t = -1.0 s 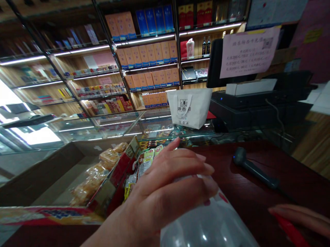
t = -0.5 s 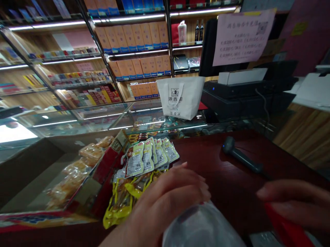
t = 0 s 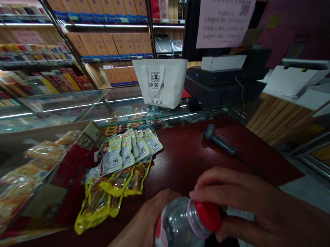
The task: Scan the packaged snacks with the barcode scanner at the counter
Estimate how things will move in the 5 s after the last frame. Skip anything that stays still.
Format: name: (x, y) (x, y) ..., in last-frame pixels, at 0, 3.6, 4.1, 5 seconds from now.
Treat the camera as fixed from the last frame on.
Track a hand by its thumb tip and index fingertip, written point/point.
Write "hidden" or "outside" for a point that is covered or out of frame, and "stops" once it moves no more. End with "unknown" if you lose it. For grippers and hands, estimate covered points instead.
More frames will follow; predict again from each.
clear plastic bottle with red label: (178, 223) (117, 101) stops
red bottle cap: (208, 213) (110, 86) stops
smartphone: (194, 105) hidden (183, 134) (179, 154)
left hand: outside/(186, 219) (191, 185)/(198, 171) (170, 155)/(172, 147) (172, 150)/(176, 151)

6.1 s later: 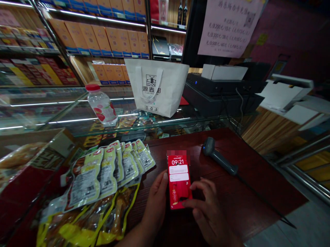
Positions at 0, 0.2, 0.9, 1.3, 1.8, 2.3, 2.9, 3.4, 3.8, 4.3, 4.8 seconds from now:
right hand: (193, 210)/(183, 207) (193, 209)/(184, 207) (197, 199)/(190, 180) (201, 198)/(194, 180) (203, 195)/(196, 181) (198, 197)/(187, 191) (204, 196)/(192, 190) (205, 194)/(193, 186) (204, 170)/(193, 164) (196, 164)/(187, 162) (196, 164)/(187, 164)

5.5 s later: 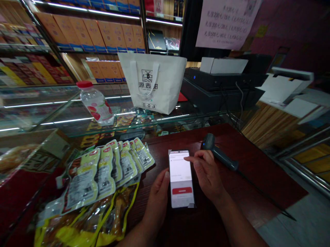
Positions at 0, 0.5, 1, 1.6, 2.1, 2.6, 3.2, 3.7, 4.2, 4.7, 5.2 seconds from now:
smartphone: (181, 179) (181, 179) (180, 179) (180, 179) (179, 179) (179, 181) (178, 181) (180, 181) (182, 178) (196, 136) (190, 109)
right hand: (196, 163)/(185, 160) (194, 163)/(184, 161) (197, 171)/(187, 177) (202, 166)/(192, 171) (194, 201)/(196, 182) (176, 209)/(194, 178) (177, 203)/(193, 177) (179, 202)/(195, 176) (181, 200)/(196, 175) (191, 152)/(203, 137) (187, 119)/(195, 115)

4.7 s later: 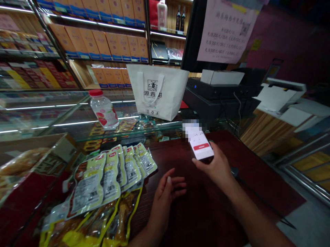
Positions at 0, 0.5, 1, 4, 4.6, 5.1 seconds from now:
smartphone: (199, 143) (192, 116) (190, 116) (194, 117) stops
handheld barcode scanner: (232, 169) (232, 169) (232, 169) (195, 158) (221, 167) (212, 175)
yellow-green snack packet: (88, 185) (88, 185) (88, 185) (87, 184) (162, 157) (157, 150)
left hand: (171, 176)/(173, 171) (170, 178)/(174, 173) (170, 178)/(174, 172) (108, 194)/(66, 179) (161, 169)/(152, 161) (156, 162)/(150, 158)
right hand: (194, 158)/(205, 143) (189, 126)/(197, 122) (188, 125)/(195, 124) (196, 156)/(191, 166) (223, 180)/(212, 174) (216, 181)/(203, 186)

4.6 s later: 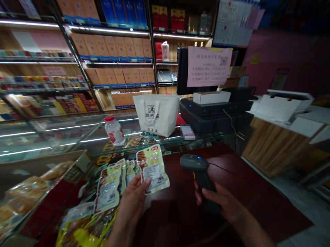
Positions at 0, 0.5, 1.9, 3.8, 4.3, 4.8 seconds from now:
handheld barcode scanner: (202, 178) (192, 186) (214, 189) (221, 189) (220, 192) (211, 188)
yellow-green snack packet: (153, 169) (150, 163) (178, 169) (226, 152) stops
yellow-green snack packet: (109, 187) (109, 187) (109, 187) (109, 187) (108, 185) (119, 172)
left hand: (153, 180)/(148, 173) (150, 173)/(147, 171) (176, 177)/(175, 174) (115, 185)/(104, 184) (115, 188)/(97, 180) (117, 172)/(116, 174)
right hand: (202, 190)/(195, 185) (194, 191)/(188, 197) (217, 188)/(207, 192) (221, 194)/(215, 196) (218, 190)/(214, 192) (212, 190)/(206, 192)

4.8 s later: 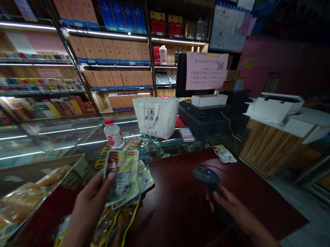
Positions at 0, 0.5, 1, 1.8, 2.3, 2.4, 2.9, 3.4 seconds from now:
handheld barcode scanner: (212, 189) (198, 183) (207, 190) (196, 196) (205, 191) (214, 190) (248, 197) (249, 197)
yellow-green snack packet: (121, 176) (174, 183) (162, 176) (159, 168) (170, 166) (180, 168) (210, 155) (212, 154)
left hand: (118, 176)/(116, 178) (170, 183)/(167, 179) (157, 179)/(155, 180) (154, 171)/(152, 172) (166, 169)/(163, 169) (176, 167)/(173, 168) (204, 151)/(204, 152) (205, 151)/(205, 154)
right hand: (214, 191)/(207, 194) (188, 189)/(192, 183) (198, 192)/(199, 188) (193, 210)/(192, 199) (203, 202)/(202, 200) (211, 196)/(210, 201) (244, 188)/(237, 192) (245, 189)/(237, 191)

